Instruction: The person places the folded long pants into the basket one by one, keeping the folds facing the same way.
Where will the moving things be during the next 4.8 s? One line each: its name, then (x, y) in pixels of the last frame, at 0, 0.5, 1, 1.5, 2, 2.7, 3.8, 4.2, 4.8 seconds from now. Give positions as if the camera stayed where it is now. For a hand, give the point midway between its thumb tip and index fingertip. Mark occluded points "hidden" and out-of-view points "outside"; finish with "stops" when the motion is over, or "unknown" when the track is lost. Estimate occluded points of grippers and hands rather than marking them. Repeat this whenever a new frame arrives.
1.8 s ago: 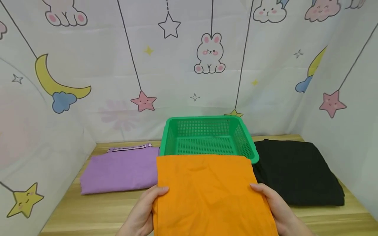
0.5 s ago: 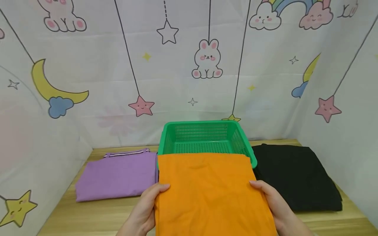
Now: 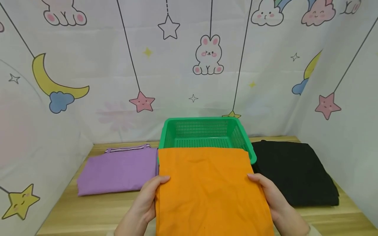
folded orange pants: (209, 189) (209, 188) (210, 186) (209, 184) (209, 182) (209, 181) (209, 178) (210, 177) (210, 175)
left hand: (170, 175) (170, 173) (171, 170) (171, 168) (172, 166) (171, 165) (171, 163) stops
right hand: (239, 175) (239, 174) (238, 171) (238, 169) (238, 167) (237, 165) (238, 162) (238, 161) (238, 158)

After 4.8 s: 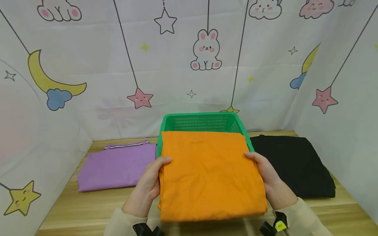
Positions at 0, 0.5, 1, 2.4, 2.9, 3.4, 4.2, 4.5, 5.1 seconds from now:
folded orange pants: (209, 170) (208, 168) (208, 167) (207, 163) (207, 161) (207, 159) (207, 157) stops
left hand: (170, 157) (170, 155) (170, 154) (171, 150) (171, 148) (171, 146) (171, 144) stops
right hand: (236, 153) (234, 150) (233, 148) (233, 144) (232, 143) (231, 141) (231, 139) stops

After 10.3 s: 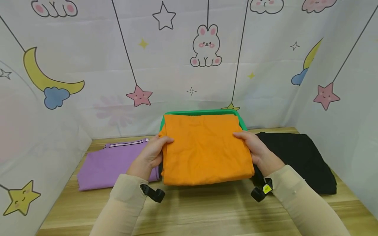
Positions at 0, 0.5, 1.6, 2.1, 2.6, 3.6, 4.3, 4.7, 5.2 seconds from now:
folded orange pants: (205, 147) (206, 146) (205, 145) (206, 144) (206, 143) (206, 142) (206, 140) (206, 139) (206, 136)
left hand: (172, 135) (172, 134) (173, 134) (173, 133) (172, 132) (174, 131) (174, 130) (174, 128) (175, 126)
right hand: (227, 132) (227, 131) (226, 131) (226, 130) (226, 129) (226, 128) (227, 127) (227, 125) (226, 123)

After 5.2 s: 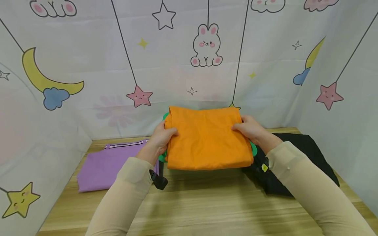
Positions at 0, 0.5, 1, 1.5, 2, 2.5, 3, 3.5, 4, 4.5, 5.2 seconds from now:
folded orange pants: (207, 137) (206, 135) (206, 134) (206, 133) (205, 133) (205, 131) stops
left hand: (175, 127) (175, 125) (175, 125) (174, 124) (174, 123) stops
right hand: (227, 123) (228, 121) (227, 119) (226, 118) (225, 118) stops

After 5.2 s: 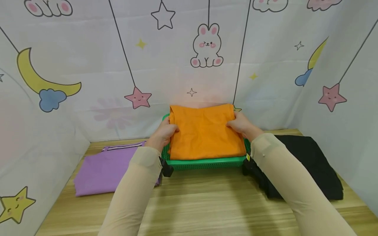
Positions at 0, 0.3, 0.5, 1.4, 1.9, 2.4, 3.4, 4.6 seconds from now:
left hand: (175, 123) (175, 124) (175, 124) (174, 128) (174, 129) (171, 126) (173, 130) (173, 133)

